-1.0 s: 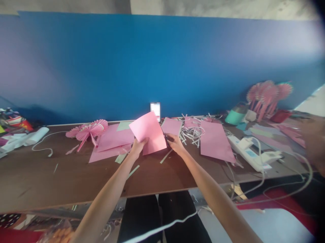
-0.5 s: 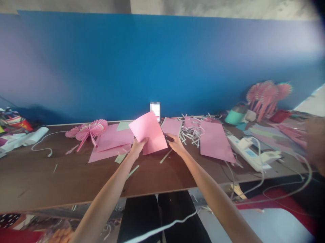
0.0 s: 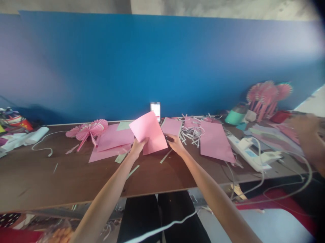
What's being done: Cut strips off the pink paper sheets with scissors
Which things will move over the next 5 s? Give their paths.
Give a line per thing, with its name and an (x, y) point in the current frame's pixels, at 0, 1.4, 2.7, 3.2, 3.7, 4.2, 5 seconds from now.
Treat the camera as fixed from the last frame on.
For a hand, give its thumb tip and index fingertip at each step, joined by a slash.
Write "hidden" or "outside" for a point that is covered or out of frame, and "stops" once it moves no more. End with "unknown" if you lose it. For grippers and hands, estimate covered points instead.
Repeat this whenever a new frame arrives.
pink paper sheet: (150, 133) (151, 134) (153, 135) (154, 136) (155, 136) (155, 137) (134, 124)
black-handled scissors: (166, 136) (167, 136) (167, 135) (168, 135) (169, 134) (169, 134) (160, 144)
left hand: (149, 139)/(146, 135) (150, 139)/(147, 136) (152, 141)/(150, 137) (152, 141)/(150, 137) (152, 142)/(151, 137) (152, 142)/(151, 138) (140, 128)/(144, 126)
right hand: (164, 140)/(162, 134) (164, 139)/(163, 132) (165, 137)/(163, 132) (166, 136)/(164, 132) (167, 136)/(164, 131) (167, 136)/(165, 131) (157, 147)/(157, 138)

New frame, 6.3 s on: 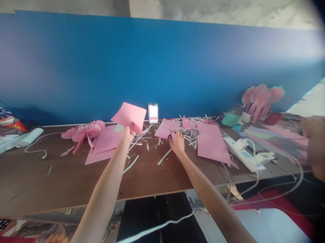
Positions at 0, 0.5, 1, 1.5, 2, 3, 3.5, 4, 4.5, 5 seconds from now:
pink paper sheet: (130, 117) (133, 112) (132, 112) (155, 142) (149, 141) (154, 146) (155, 147) (153, 160) (149, 170) (150, 170)
left hand: (134, 123)/(133, 121) (136, 118)/(134, 114) (137, 118)/(136, 116) (150, 144)/(151, 139) (148, 146)/(147, 143) (148, 146)/(149, 142) (149, 149)/(152, 141) (148, 146)/(147, 137) (147, 148)/(150, 146) (148, 148)/(151, 148)
right hand: (171, 138)/(174, 132) (171, 141)/(168, 139) (148, 159)/(143, 155) (164, 141)/(162, 137) (166, 140)/(161, 135) (169, 142)/(163, 139) (169, 135)/(169, 130) (162, 146)/(161, 141) (172, 140)/(169, 138) (178, 138)/(175, 136)

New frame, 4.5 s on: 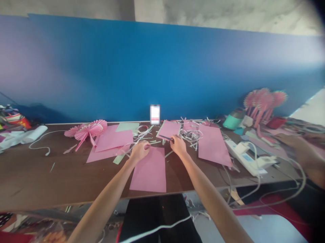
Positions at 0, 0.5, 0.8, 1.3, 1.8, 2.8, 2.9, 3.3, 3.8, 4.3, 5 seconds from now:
thin white tape roll: (192, 136) (192, 136) (192, 135) (183, 130) (159, 138) (153, 140) stops
left hand: (148, 148)/(151, 146) (149, 148)/(153, 148) (148, 148)/(153, 149) (148, 147)/(153, 145) (154, 146)/(154, 139) (150, 140)/(152, 143) (152, 142)/(154, 143) (155, 144)/(156, 142) (156, 146)/(157, 143) (155, 145)/(156, 142) (153, 144)/(154, 142)
right hand: (173, 141)/(171, 139) (179, 139)/(177, 137) (188, 141)/(190, 135) (185, 135)/(182, 129) (167, 138)/(163, 135) (158, 145)/(158, 142) (158, 146)/(158, 142) (160, 146)/(157, 142) (163, 145)/(158, 143) (162, 146)/(157, 143) (160, 146)/(159, 147)

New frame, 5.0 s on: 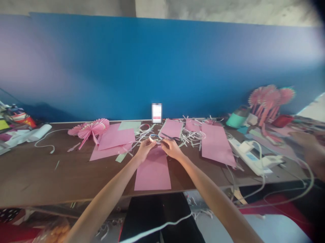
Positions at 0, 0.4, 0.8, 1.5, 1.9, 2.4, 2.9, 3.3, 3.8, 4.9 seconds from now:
pink paper sheet: (153, 169) (153, 169) (153, 169) (153, 169) (153, 169) (153, 169) (153, 169) (153, 169) (153, 169) (161, 162)
thin white tape roll: (155, 139) (155, 141) (155, 141) (155, 140) (155, 142) (158, 144) (162, 145) (163, 146) (166, 146) (170, 140)
left hand: (155, 142)/(156, 141) (153, 140)/(154, 141) (153, 140)/(155, 141) (147, 136)/(149, 140) (148, 136)/(150, 142) (155, 141)/(154, 145) (151, 141)/(153, 145) (150, 141)/(150, 145) (152, 142)/(152, 145) (156, 168)/(146, 162)
right hand: (162, 145)/(161, 146) (161, 144)/(159, 140) (162, 143)/(159, 143) (164, 143)/(165, 133) (161, 144)/(159, 143) (162, 144)/(159, 144) (165, 141)/(161, 138) (166, 141)/(160, 139) (167, 143)/(162, 143) (173, 136)/(169, 135)

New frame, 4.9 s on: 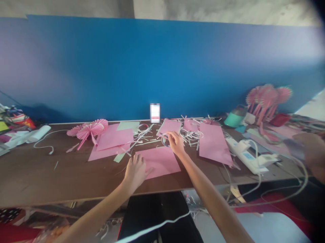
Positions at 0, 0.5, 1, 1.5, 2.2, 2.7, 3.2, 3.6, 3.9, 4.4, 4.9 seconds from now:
pink paper sheet: (157, 162) (165, 166) (161, 162) (160, 166) stops
thin white tape roll: (167, 140) (170, 138) (173, 137) (170, 138) (170, 138) (170, 139) (170, 139) (170, 139) (169, 138) (166, 141) (158, 143)
left hand: (153, 168)/(143, 162) (155, 168)/(154, 156) (155, 165)/(151, 156) (158, 160)/(155, 152) (153, 150)/(157, 148) (155, 146)/(157, 147) (156, 146)/(158, 146) (152, 146)/(155, 146) (153, 143)/(152, 144) (150, 140)/(150, 140) (152, 140)/(153, 142)
right hand: (170, 136)/(166, 135) (174, 134)/(170, 132) (177, 134)/(174, 131) (172, 135)/(169, 134) (172, 135)/(169, 134) (171, 136)/(168, 135) (171, 136)/(168, 135) (172, 136)/(168, 135) (171, 136)/(168, 135) (165, 138)/(162, 136) (163, 140)/(161, 137)

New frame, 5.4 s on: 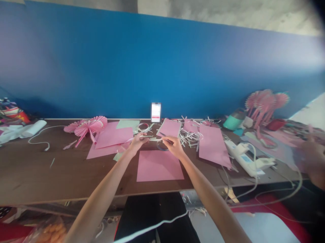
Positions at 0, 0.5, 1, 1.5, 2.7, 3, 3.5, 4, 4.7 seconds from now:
pink paper sheet: (159, 165) (159, 165) (159, 165) (159, 165) (159, 165) (159, 168) (147, 174) (153, 166) (157, 164)
thin white tape roll: (162, 144) (168, 146) (178, 147) (187, 150) (187, 141) (184, 145) (162, 154) (169, 144) (182, 147)
left hand: (150, 139)/(148, 135) (145, 144)/(143, 139) (145, 148)/(145, 145) (147, 145)/(146, 142) (152, 144)/(152, 142) (152, 151)/(151, 150) (135, 159)/(134, 156) (144, 155)/(145, 154) (144, 149)/(144, 147)
right hand: (165, 141)/(162, 140) (164, 145)/(160, 146) (173, 147)/(170, 148) (182, 147)/(177, 145) (183, 138)/(180, 139) (181, 138)/(179, 139) (164, 144)/(162, 146) (166, 136)/(165, 139) (175, 140)/(175, 142)

